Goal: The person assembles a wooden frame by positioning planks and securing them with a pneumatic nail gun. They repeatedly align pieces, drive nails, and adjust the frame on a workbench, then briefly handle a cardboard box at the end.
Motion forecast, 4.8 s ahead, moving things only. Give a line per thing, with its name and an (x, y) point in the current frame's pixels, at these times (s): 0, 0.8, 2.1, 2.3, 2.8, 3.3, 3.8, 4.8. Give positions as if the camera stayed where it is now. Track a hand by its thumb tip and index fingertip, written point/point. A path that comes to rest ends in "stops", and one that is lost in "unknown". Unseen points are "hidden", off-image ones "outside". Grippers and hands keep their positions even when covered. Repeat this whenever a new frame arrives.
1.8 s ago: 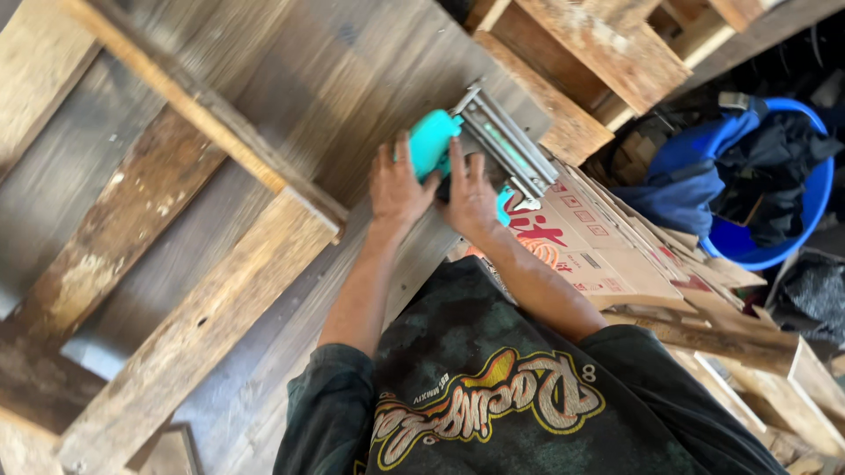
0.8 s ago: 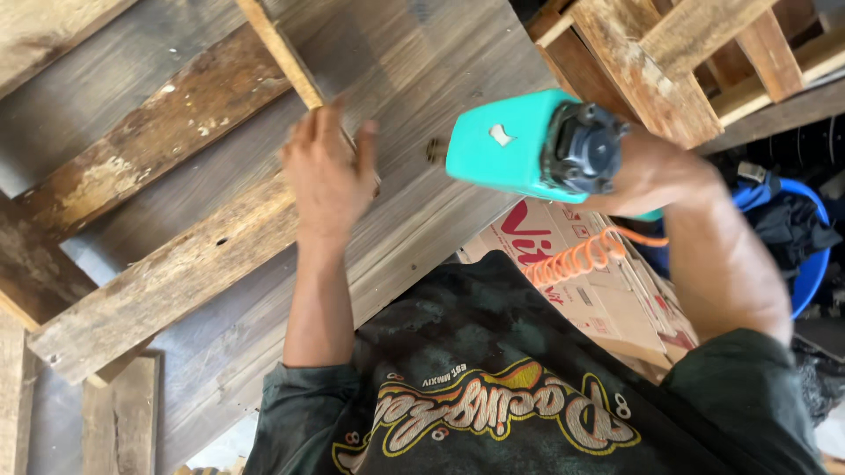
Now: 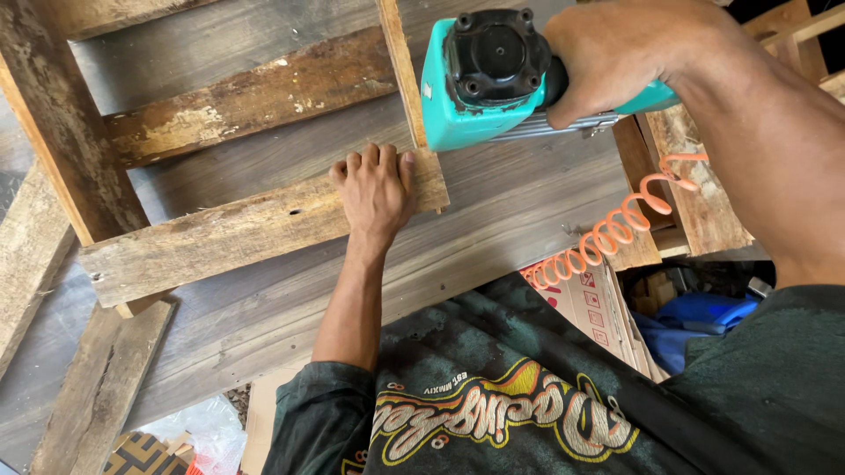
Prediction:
teal pneumatic nail gun: (515, 86) (486, 71) (505, 158) (506, 169) (502, 160) (524, 147) (512, 140) (513, 138)
right hand: (558, 120)/(577, 102) (532, 109)/(545, 82) (569, 173)/(583, 158) (567, 181)/(583, 168) (561, 173)/(579, 167) (577, 177)/(599, 154) (560, 166)/(576, 149) (563, 165)/(589, 146)

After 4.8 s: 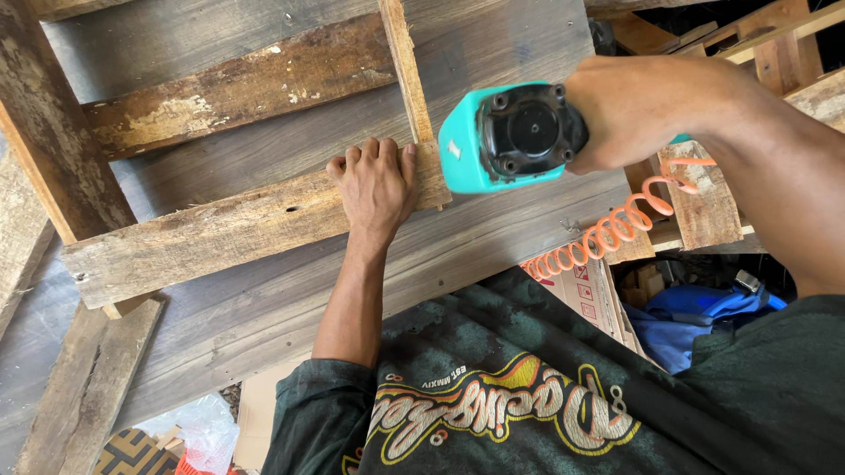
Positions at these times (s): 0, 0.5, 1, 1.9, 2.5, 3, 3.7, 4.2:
teal pneumatic nail gun: (526, 136) (522, 129) (518, 126) (542, 122) (535, 140) (516, 143) (523, 133) (514, 152)
light wooden plank with knot hole: (260, 224) (259, 226) (259, 227) (261, 224) (259, 224) (263, 221) (286, 201) (292, 206)
left hand: (410, 147)/(393, 163) (411, 148)/(393, 162) (410, 147)/(392, 165) (413, 146)/(393, 163) (446, 156)/(414, 145) (443, 154)/(417, 148) (435, 119)/(405, 113) (170, 256)/(99, 276)
right hand: (577, 165)/(604, 146) (569, 155)/(580, 139) (562, 151)/(580, 132) (580, 167)/(587, 142) (537, 173)/(539, 116) (473, 169)/(499, 127) (476, 148)/(492, 106) (265, 253)/(233, 204)

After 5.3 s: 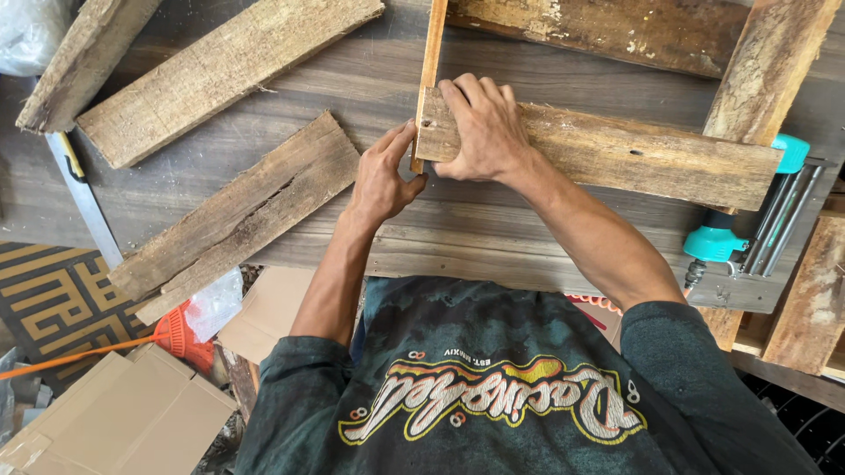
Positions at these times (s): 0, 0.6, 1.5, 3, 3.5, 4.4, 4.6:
light wooden plank with knot hole: (597, 153) (596, 153) (596, 154) (673, 119) (676, 120) (696, 112) (688, 114)
slatted wooden frame: (594, 29) (594, 29) (584, 32) (512, 41) (528, 33) (543, 26) (539, 26)
left hand: (421, 181)/(417, 123) (387, 170)/(417, 128) (414, 88)/(424, 77) (562, 182)/(550, 133) (548, 182)/(539, 127) (554, 179)/(547, 123) (545, 181)/(539, 124)
right hand: (438, 169)/(444, 87) (435, 175)/(444, 90) (386, 168)/(409, 141) (575, 214)/(572, 191) (601, 211)/(580, 196) (628, 209)/(598, 193) (621, 207)/(595, 193)

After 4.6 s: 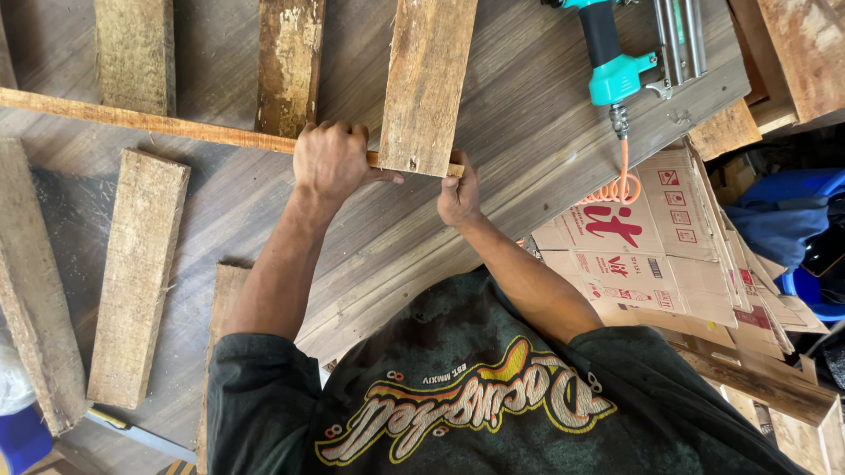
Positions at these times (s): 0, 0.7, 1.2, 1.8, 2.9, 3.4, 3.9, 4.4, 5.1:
teal pneumatic nail gun: (629, 33) (629, 33) (629, 33) (629, 33) (629, 33) (629, 33) (628, 1) outside (720, 66)
light wooden plank with knot hole: (432, 55) (426, 69) (435, 65) (436, 58) (431, 52) (484, 6) outside stops
slatted wooden frame: (287, 73) (282, 85) (285, 84) (289, 81) (287, 79) (326, 38) outside outside (370, 8)
left hand: (398, 186)/(354, 147) (398, 185)/(375, 151) (402, 185)/(386, 153) (402, 186)/(365, 163) (403, 192)/(361, 160) (457, 141)/(409, 123) (511, 126)/(457, 114) (475, 139)/(451, 120) (462, 114)/(451, 117)
right hand: (451, 177)/(436, 169) (440, 138)/(436, 116) (452, 145)/(449, 116) (448, 146)/(446, 122) (439, 153)/(434, 124) (480, 110)/(495, 75) (571, 56)/outside (678, 43)/(680, 9) (734, 125)/(718, 101)

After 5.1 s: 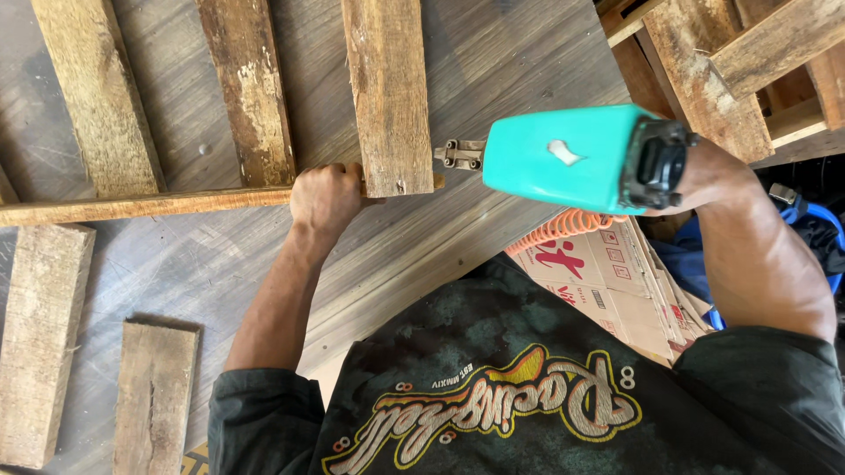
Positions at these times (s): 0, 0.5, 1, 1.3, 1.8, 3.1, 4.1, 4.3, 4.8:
teal pneumatic nail gun: (581, 158) (497, 168) (505, 183) (503, 180) (513, 165) (519, 178) (554, 167) (544, 180) (509, 176)
left hand: (362, 183)/(351, 185) (395, 210)/(347, 186) (395, 205)/(347, 186) (395, 204)/(348, 187) (395, 210)/(348, 188) (396, 220)/(345, 191) (396, 213)/(346, 192) stops
right hand: (592, 216)/(579, 191) (535, 197)/(534, 191) (554, 199)/(572, 193) (552, 211)/(551, 209) (556, 205)/(559, 201) (563, 202)/(581, 190) (601, 192)/(618, 178) (595, 200)/(604, 180) (560, 198)/(578, 183)

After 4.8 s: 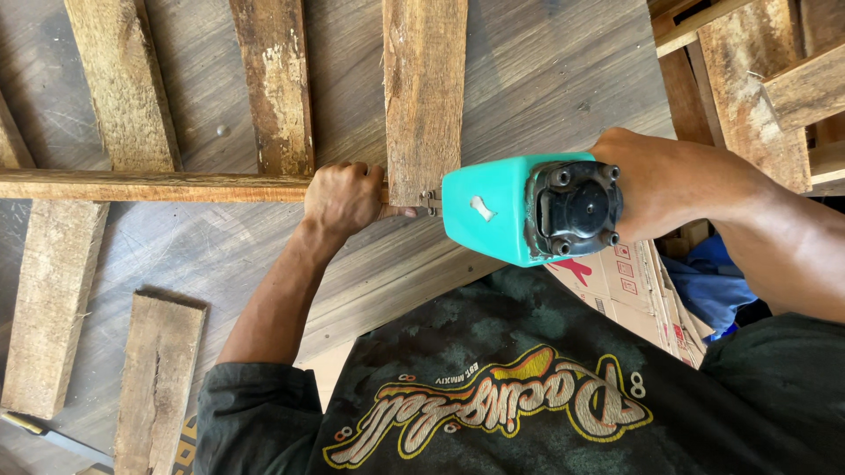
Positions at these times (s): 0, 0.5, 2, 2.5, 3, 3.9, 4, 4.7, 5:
teal pneumatic nail gun: (539, 208) (549, 207) (525, 202) (593, 112) (565, 95) (545, 120) stops
light wooden plank with knot hole: (424, 73) (424, 73) (424, 73) (424, 73) (424, 73) (431, 68) (431, 69) (426, 88) (429, 92)
left hand: (414, 217)/(364, 189) (414, 215)/(365, 190) (415, 215)/(360, 192) (416, 208)/(369, 183) (410, 211)/(366, 193) (373, 185)/(366, 189) (372, 187)/(365, 191) (396, 214)/(369, 186) (391, 211)/(347, 190)
right hand: (589, 237)/(611, 226) (593, 231)/(624, 217) (600, 235)/(582, 225) (599, 183)/(597, 143) (532, 146)/(556, 90) (420, 200)/(387, 172) (418, 196)/(386, 178) (465, 203)/(448, 183) (474, 204)/(448, 181)

